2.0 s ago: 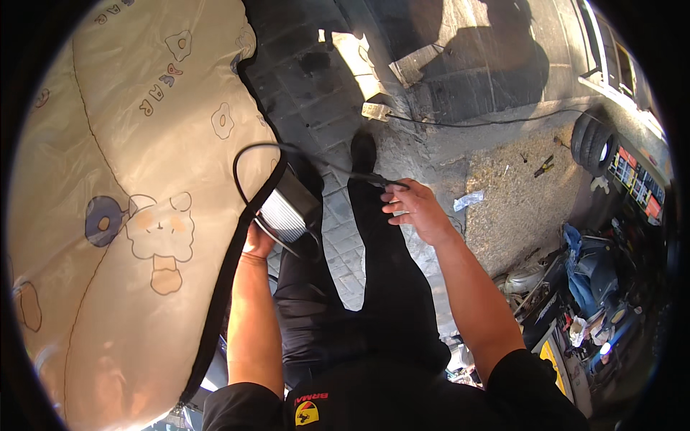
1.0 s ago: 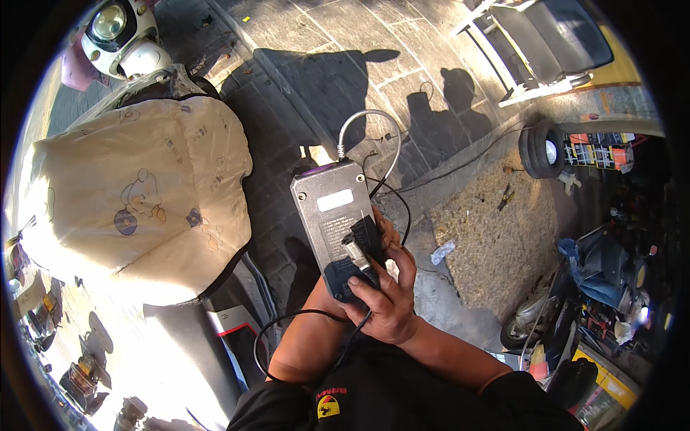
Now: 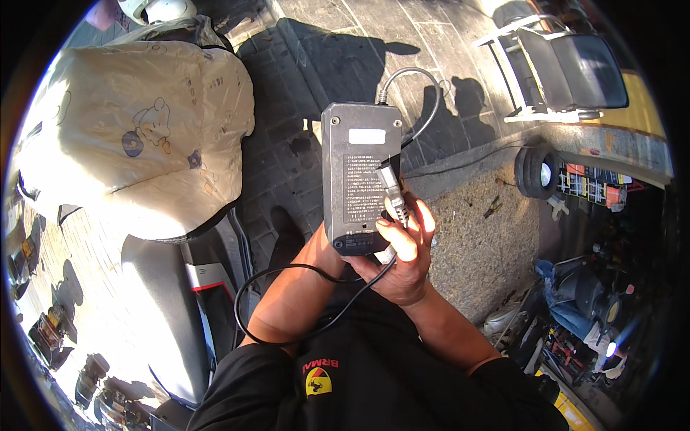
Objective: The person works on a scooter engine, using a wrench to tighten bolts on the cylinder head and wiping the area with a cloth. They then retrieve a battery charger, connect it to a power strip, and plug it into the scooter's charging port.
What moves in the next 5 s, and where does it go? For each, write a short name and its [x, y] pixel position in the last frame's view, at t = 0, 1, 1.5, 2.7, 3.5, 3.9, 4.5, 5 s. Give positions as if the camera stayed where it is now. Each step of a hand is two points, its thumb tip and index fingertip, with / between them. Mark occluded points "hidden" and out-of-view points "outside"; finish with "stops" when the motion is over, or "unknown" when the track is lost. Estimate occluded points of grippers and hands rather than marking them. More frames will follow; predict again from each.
black battery charger: [362, 178] [207, 203] hidden hidden hidden hidden hidden hidden
black charging connector with cable: [392, 190] [374, 221] [376, 205] [363, 196] [350, 174] [313, 221] [291, 190] [291, 190]
black mains plug with cord: hidden hidden hidden [276, 195] [276, 195] [276, 195] [274, 200] [320, 200]
left hand: [372, 179]/[394, 183] [188, 201]/[192, 196] [197, 220]/[201, 221] [183, 219]/[173, 218] [330, 189]/[335, 194] [291, 198]/[294, 201] [239, 198]/[241, 202] [261, 205]/[255, 195]
right hand: [347, 243]/[385, 221] [369, 198]/[375, 206] [358, 173]/[362, 181] [349, 178]/[349, 179] [336, 163]/[335, 165] [307, 200]/[306, 201] [286, 208]/[289, 201] [284, 205]/[289, 208]

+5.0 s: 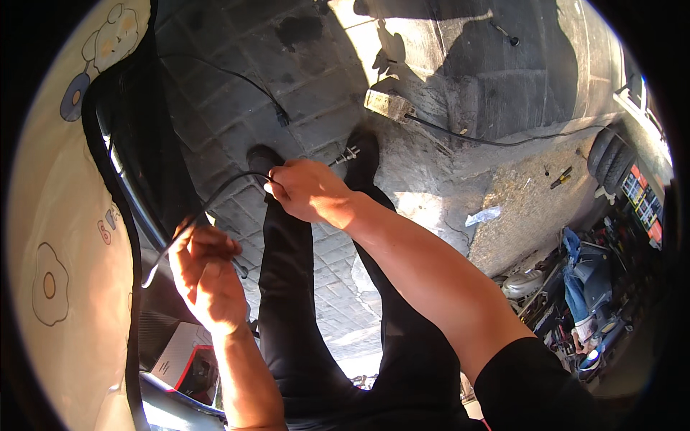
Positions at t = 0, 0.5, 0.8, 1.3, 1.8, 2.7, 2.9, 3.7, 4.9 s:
black mains plug with cord: [347, 154] [356, 187] [345, 149] [318, 144] [323, 157] [327, 160] [323, 154] [356, 126] hidden
dirty white power strip: [388, 106] [385, 109] [384, 111] [369, 144] [374, 154] [375, 155] [367, 149] [368, 129] hidden
left hand: [212, 266]/[191, 219] [353, 185]/[356, 181] [338, 149]/[341, 147] [315, 145]/[315, 139] [330, 152]/[330, 141] [332, 159]/[331, 146] [330, 151]/[324, 139] [243, 161]/[237, 148] [216, 209]/[226, 209]
right hand: [271, 185]/[283, 186] [327, 111]/[340, 98] [394, 133]/[395, 104] [404, 162]/[396, 125] [410, 168]/[394, 134] [416, 167]/[400, 137] [409, 160]/[392, 129] [379, 143]/[377, 125] [476, 103]/[474, 111]

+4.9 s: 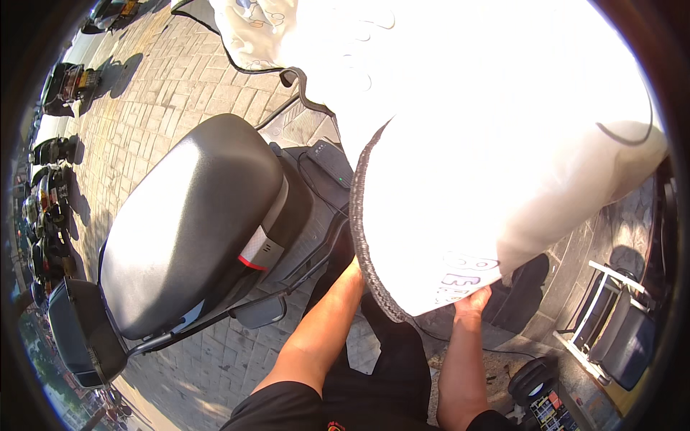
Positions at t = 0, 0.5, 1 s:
black charging connector with cable: hidden [427, 299] [345, 168]
left hand: [384, 238]/[391, 242] [351, 215]/[348, 216] [324, 196]/[328, 193]
right hand: [478, 272]/[477, 272] [424, 307]/[420, 306] [327, 175]/[328, 168]

